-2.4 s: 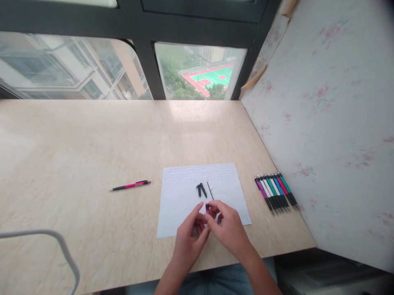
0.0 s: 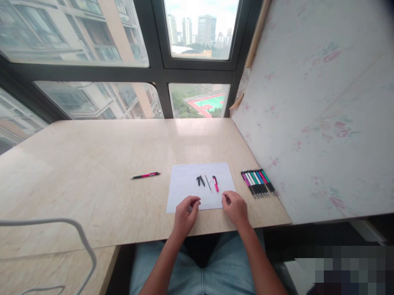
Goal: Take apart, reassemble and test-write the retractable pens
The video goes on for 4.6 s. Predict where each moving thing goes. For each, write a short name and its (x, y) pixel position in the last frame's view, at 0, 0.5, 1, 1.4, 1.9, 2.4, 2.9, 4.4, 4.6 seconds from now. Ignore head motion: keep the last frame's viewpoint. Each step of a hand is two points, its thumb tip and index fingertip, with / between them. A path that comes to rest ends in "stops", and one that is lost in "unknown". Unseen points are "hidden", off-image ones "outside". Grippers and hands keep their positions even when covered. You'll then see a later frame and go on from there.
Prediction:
pink retractable pen barrel: (215, 184) (217, 183) (198, 194) (192, 190) (192, 188) (192, 188) (194, 192) (188, 189) (192, 190)
thin ink refill: (208, 183) (208, 183) (208, 183) (208, 183) (208, 183) (208, 183) (208, 183) (206, 193) (206, 194)
small white plastic cam: hidden (212, 179) (212, 179) (212, 180) (212, 182) (203, 193) hidden hidden hidden
left hand: (199, 202)/(201, 201) (199, 202)/(202, 202) (204, 197)/(205, 195) (195, 189)/(196, 192) (195, 188)/(196, 190) (195, 189)/(197, 189) (197, 194)/(198, 193) (191, 189)/(192, 189) (197, 192)/(198, 191)
right hand: (225, 196)/(222, 196) (219, 190)/(221, 190) (209, 199)/(206, 198) (213, 181)/(212, 177) (213, 182)/(210, 183) (205, 195)/(203, 194) (204, 196)/(202, 198) (218, 196)/(215, 197) (213, 196)/(209, 197)

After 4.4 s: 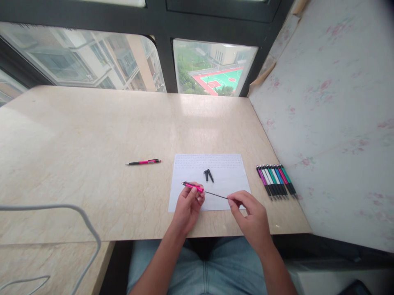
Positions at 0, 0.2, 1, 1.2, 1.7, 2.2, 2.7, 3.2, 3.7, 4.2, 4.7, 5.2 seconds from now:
thin ink refill: (217, 195) (217, 197) (211, 192) (211, 191) (212, 192) (212, 187) (214, 187) (212, 188) (211, 189) (213, 188) hidden hidden
black pen front tube: (211, 175) (211, 175) (211, 175) (211, 175) (211, 175) (211, 175) (211, 175) (211, 175) (216, 173) (232, 191) (215, 190) (215, 191)
small pen spring: hidden hidden hidden hidden (217, 179) (226, 191) (222, 189) hidden hidden hidden hidden hidden
left hand: (198, 188)/(198, 186) (205, 192)/(206, 190) (198, 188)/(198, 185) (197, 188)/(197, 184) (198, 188)/(198, 185) (199, 187)/(198, 184) (200, 188)/(201, 185) (199, 188)/(198, 184) (198, 188)/(198, 184) (199, 188)/(199, 184) (204, 190)/(204, 186) (204, 190)/(204, 187)
right hand: (232, 201)/(228, 202) (225, 200)/(220, 201) (229, 185)/(221, 181) (220, 179)/(213, 173) (219, 179)/(216, 178) (230, 191)/(231, 191) (226, 190)/(227, 189) (219, 191)/(217, 186) (222, 179)/(220, 180) (241, 194)/(239, 192) (224, 194)/(220, 192) (221, 194)/(218, 192)

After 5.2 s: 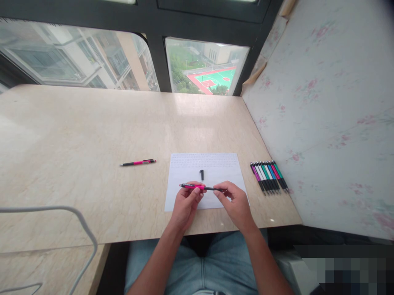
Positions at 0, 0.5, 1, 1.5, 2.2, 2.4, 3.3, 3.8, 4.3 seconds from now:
black rubber grip sleeve: (202, 175) (202, 175) (202, 175) (202, 175) (202, 175) (202, 175) (202, 175) (211, 175) (223, 175)
right hand: (216, 191)/(213, 189) (220, 189)/(218, 201) (216, 190)/(215, 194) (218, 189)/(217, 201) (218, 190)/(217, 193) (219, 187)/(220, 201) (207, 177)/(211, 179) (216, 179)/(214, 180) (214, 185)/(212, 191)

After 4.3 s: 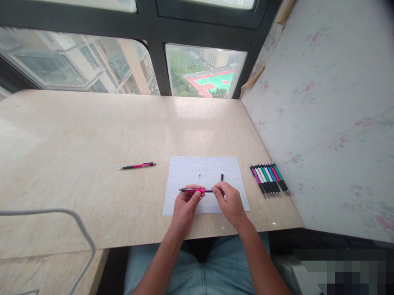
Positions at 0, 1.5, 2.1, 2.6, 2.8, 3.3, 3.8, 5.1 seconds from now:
black rubber grip sleeve: (222, 178) (211, 192) (205, 188) (209, 187) (209, 187) (209, 187) (210, 189) (213, 191)
metal pen tip cone: (199, 175) (199, 175) (207, 179) (217, 187) (218, 188) (218, 187) (217, 189) (220, 191)
right hand: (213, 188)/(212, 194) (218, 187)/(213, 187) (209, 181)/(207, 181) (219, 188)/(218, 187) (220, 188)/(219, 186) (221, 187)/(219, 186) (217, 190)/(216, 188) (221, 187)/(217, 187)

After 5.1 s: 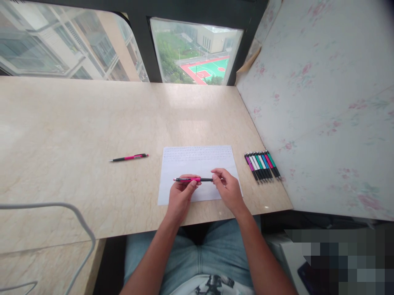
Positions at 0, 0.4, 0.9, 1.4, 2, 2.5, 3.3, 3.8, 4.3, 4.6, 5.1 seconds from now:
pink retractable pen barrel: (190, 179) (189, 179) (189, 179) (189, 179) (189, 179) (202, 174) (239, 161) (240, 160) (239, 159) (240, 159) (251, 169)
left hand: (197, 182)/(196, 177) (195, 181)/(194, 176) (195, 181)/(194, 177) (195, 181)/(195, 177) (197, 182)/(196, 178) (198, 183)/(198, 179) (195, 180)/(198, 179) (195, 181)/(199, 179) (196, 181)/(199, 179) (202, 187)/(205, 184) (206, 196)/(210, 186)
right hand: (214, 176)/(211, 176) (214, 179)/(211, 178) (215, 178)/(211, 179) (214, 178)/(214, 186) (213, 180)/(210, 190) (207, 189)/(205, 186) (231, 170)/(249, 152) (232, 169)/(251, 153) (230, 170)/(248, 153) (231, 169)/(249, 152) (238, 157)/(232, 158)

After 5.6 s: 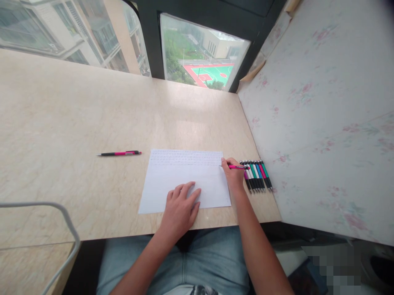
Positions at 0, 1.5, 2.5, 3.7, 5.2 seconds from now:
pink retractable pen barrel: (237, 167) (244, 168) (240, 167) (240, 171) (200, 190)
left hand: (196, 203)/(201, 192) (196, 203)/(201, 192) (196, 203)/(200, 192) (196, 202)/(200, 192) (197, 192)/(195, 177)
right hand: (223, 159)/(224, 169) (231, 160)/(230, 168) (228, 162)/(225, 166) (229, 162)/(227, 161) (204, 196)/(198, 193)

